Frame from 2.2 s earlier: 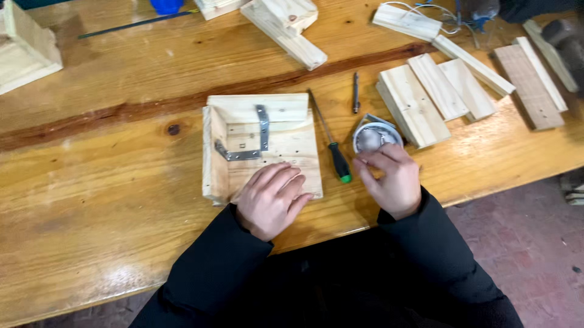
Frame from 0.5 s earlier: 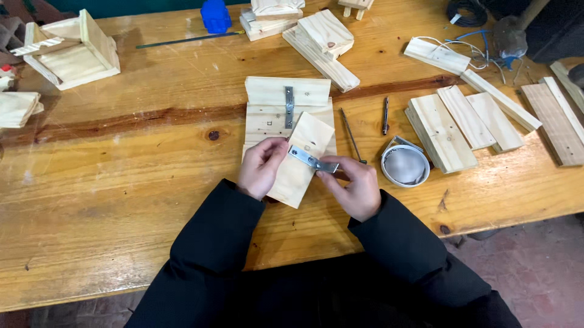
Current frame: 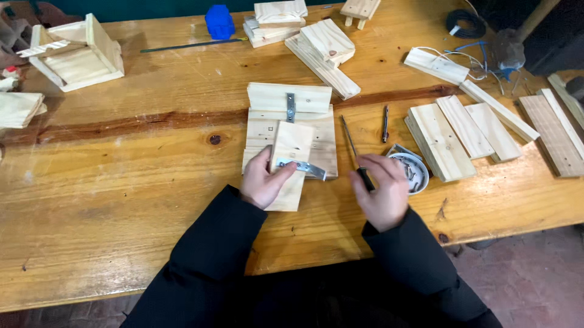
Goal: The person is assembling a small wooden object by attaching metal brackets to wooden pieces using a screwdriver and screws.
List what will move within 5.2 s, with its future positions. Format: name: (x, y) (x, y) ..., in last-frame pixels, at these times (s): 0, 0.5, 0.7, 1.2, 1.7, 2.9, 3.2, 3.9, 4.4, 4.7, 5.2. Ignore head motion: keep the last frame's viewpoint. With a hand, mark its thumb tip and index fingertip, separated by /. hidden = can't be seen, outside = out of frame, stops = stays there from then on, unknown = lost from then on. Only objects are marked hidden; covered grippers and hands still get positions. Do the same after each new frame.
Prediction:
small wooden plank: (289, 166) (263, 153) (260, 158) (265, 165) (266, 168) (267, 175) (267, 177) (260, 175) stops
metal L-bracket: (301, 167) (278, 145) (276, 150) (281, 159) (282, 162) (286, 179) (285, 182) (278, 181) stops
black and green screwdriver: (360, 169) (374, 161) (379, 166) (359, 184) (359, 188) (360, 206) (354, 214) (350, 209) (353, 204) stops
small metal screw: (292, 156) (272, 145) (270, 150) (274, 159) (276, 161) (279, 174) (280, 179) stops
small metal screw: (282, 164) (263, 146) (256, 155) (265, 164) (267, 166) (268, 171) stops
left hand: (297, 163)/(290, 154) (264, 138)/(262, 128) (250, 139)/(264, 140) (254, 140)/(274, 144) (255, 145)/(280, 151) (258, 149)/(290, 170) (266, 151)/(289, 172) (259, 148)/(281, 168) (261, 146)/(281, 166) (262, 145)/(283, 159) (261, 145)/(286, 169)
right hand: (353, 171)/(357, 162) (377, 176)/(380, 159) (385, 178)/(380, 160) (366, 192)/(360, 181) (369, 189)/(358, 184) (370, 205)/(366, 202) (367, 216)/(361, 215) (361, 213)/(357, 210) (362, 205)/(362, 199) (357, 212)/(356, 190) (365, 207)/(362, 196)

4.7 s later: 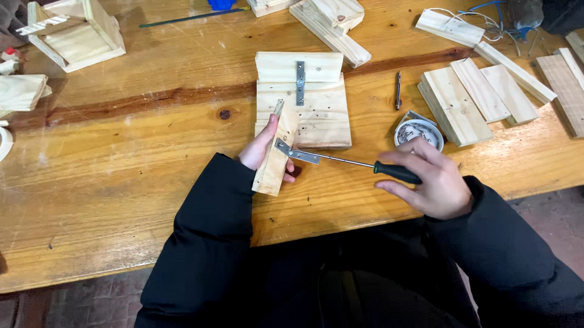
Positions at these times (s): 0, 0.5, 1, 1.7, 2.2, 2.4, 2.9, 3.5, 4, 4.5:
metal L-bracket: (295, 154) (297, 155) (296, 156) (296, 154) (294, 152) (294, 150) (295, 151) (296, 148) (292, 134) (302, 141)
black and green screwdriver: (378, 167) (380, 165) (379, 167) (379, 163) (381, 159) (378, 166) (379, 168) (383, 168) (388, 140) (383, 143)
small metal screw: (291, 149) (293, 151) (293, 152) (293, 149) (291, 147) (290, 148) (292, 147) (291, 147) (289, 134) (299, 141)
small metal screw: (279, 144) (282, 145) (282, 146) (281, 146) (280, 145) (279, 143) (280, 144) (280, 142) (273, 133) (284, 139)
left hand: (277, 117)/(298, 131) (278, 116)/(301, 141) (277, 117)/(300, 131) (292, 129)/(298, 135) (290, 127)/(293, 136) (287, 126)/(288, 134) (287, 128)/(288, 138) (284, 122)/(289, 135) (269, 115)/(291, 128) (281, 120)/(297, 125)
right hand: (379, 178)/(378, 156) (387, 172)/(385, 161) (387, 176)/(386, 165) (387, 170)/(384, 163) (385, 167)/(386, 155) (390, 163)/(381, 157) (387, 163)/(379, 163) (391, 167)/(384, 153) (390, 152)/(394, 136) (336, 144)/(335, 139)

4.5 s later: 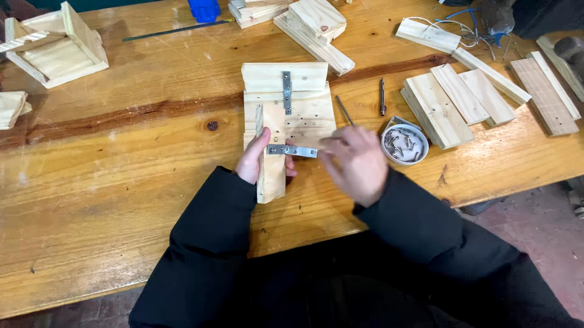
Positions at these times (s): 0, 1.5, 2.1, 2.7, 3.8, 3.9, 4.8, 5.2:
small wooden plank: (271, 154) (281, 160) (280, 164) (279, 164) (278, 159) (279, 159) (278, 164) (276, 165)
metal L-bracket: (291, 150) (294, 157) (297, 161) (298, 159) (297, 157) (297, 154) (298, 166) (296, 167)
black and green screwdriver: (349, 119) (349, 119) (349, 119) (374, 148) (377, 173) (382, 172) stops
small metal screw: (287, 150) (309, 159) (405, 152) hidden hidden hidden hidden hidden
small metal screw: (273, 149) (283, 156) (279, 160) (280, 159) (281, 155) (282, 153) (284, 160) (284, 160)
left hand: (269, 130)/(286, 135) (281, 137)/(295, 140) (278, 141)/(297, 150) (277, 141)/(299, 153) (269, 130)/(294, 146) (268, 128)/(300, 151) (276, 130)/(298, 164) (275, 131)/(293, 158)
right hand: (324, 153)/(323, 148) (313, 157)/(313, 159) (404, 152)/(407, 150) (364, 172)/(377, 155) (381, 180)/(382, 175) (382, 182)/(385, 173) (382, 177)/(384, 167) (381, 174)/(378, 168)

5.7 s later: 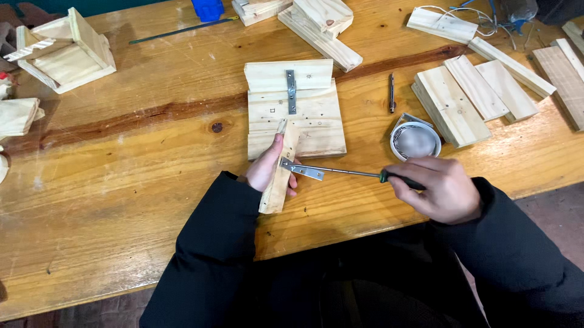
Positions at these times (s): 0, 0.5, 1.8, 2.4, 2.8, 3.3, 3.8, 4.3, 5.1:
black and green screwdriver: (384, 176) (383, 171) (386, 174) (386, 174) (388, 173) (385, 173) (386, 177) (379, 153) (377, 153)
left hand: (278, 139)/(294, 148) (274, 131)/(299, 163) (276, 132)/(300, 165) (293, 156)/(295, 159) (284, 135)/(294, 138) (277, 130)/(297, 143) (274, 126)/(298, 141) (266, 128)/(300, 156) (284, 131)/(306, 135)
right hand: (391, 178)/(386, 173) (394, 174)/(387, 161) (387, 179)/(387, 167) (388, 186)/(388, 164) (393, 182)/(390, 172) (389, 184)/(391, 162) (389, 182)/(387, 173) (380, 160)/(385, 151) (293, 169)/(296, 167)

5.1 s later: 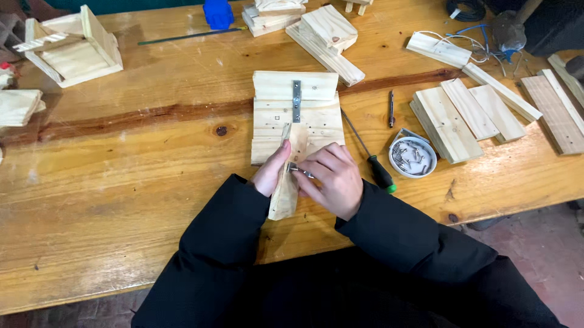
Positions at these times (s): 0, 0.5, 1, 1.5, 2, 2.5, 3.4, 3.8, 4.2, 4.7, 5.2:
small wooden plank: (287, 172) (287, 172) (287, 172) (286, 171) (292, 176) (300, 180) (343, 193) (356, 193) stops
metal L-bracket: (297, 170) (293, 170) (297, 171) (305, 171) (308, 189) (319, 196) (383, 167) (401, 150) (404, 124) (403, 129) (405, 129)
small metal screw: (295, 169) (295, 170) (296, 170) (387, 158) hidden hidden hidden hidden hidden hidden hidden
left hand: (289, 133)/(308, 139) (290, 137)/(303, 135) (294, 157)/(298, 148) (296, 161)/(305, 164) (302, 164)/(315, 172) (311, 170)/(320, 169) (345, 195)/(344, 173) (382, 167)/(385, 164) (390, 138)/(390, 136) (390, 149)/(392, 140) (369, 169)/(363, 158)
right hand: (296, 170)/(299, 169) (298, 171)/(297, 175) (300, 169)/(300, 169) (386, 160)/(392, 156) (370, 183)/(381, 180) (334, 185)/(333, 185) (403, 172)/(402, 171) (423, 155)/(423, 154) (422, 132)/(421, 132) (419, 137)/(422, 141) (394, 156)/(399, 154)

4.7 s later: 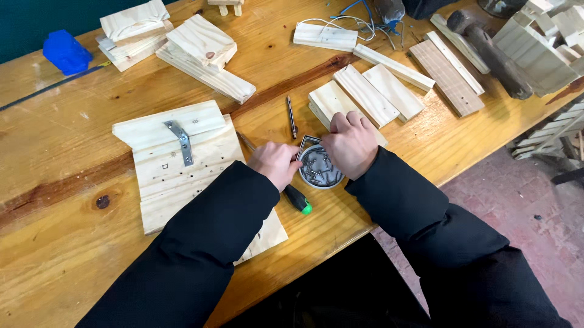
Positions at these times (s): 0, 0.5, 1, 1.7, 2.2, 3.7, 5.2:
small wooden plank: (263, 234) (263, 234) (240, 243) (348, 123) (349, 120) (291, 144) (291, 144)
black and green screwdriver: (291, 192) (291, 192) (291, 192) (291, 192) (291, 192) (185, 147) (147, 165)
wooden base with bracketed side: (184, 162) (184, 162) (184, 162) (188, 165) (192, 177) (210, 202) (211, 199)
left hand: (297, 166)/(298, 153) (267, 208)/(260, 194) (220, 279)/(203, 235) (238, 210)/(220, 177) (258, 226)/(229, 188) (187, 199)/(188, 201) (173, 199)/(169, 208)
right hand: (324, 142)/(329, 145) (295, 180)/(301, 175) (282, 252)/(260, 213) (358, 160)/(382, 128) (355, 149)/(378, 121) (154, 126)/(157, 91) (147, 140)/(110, 107)

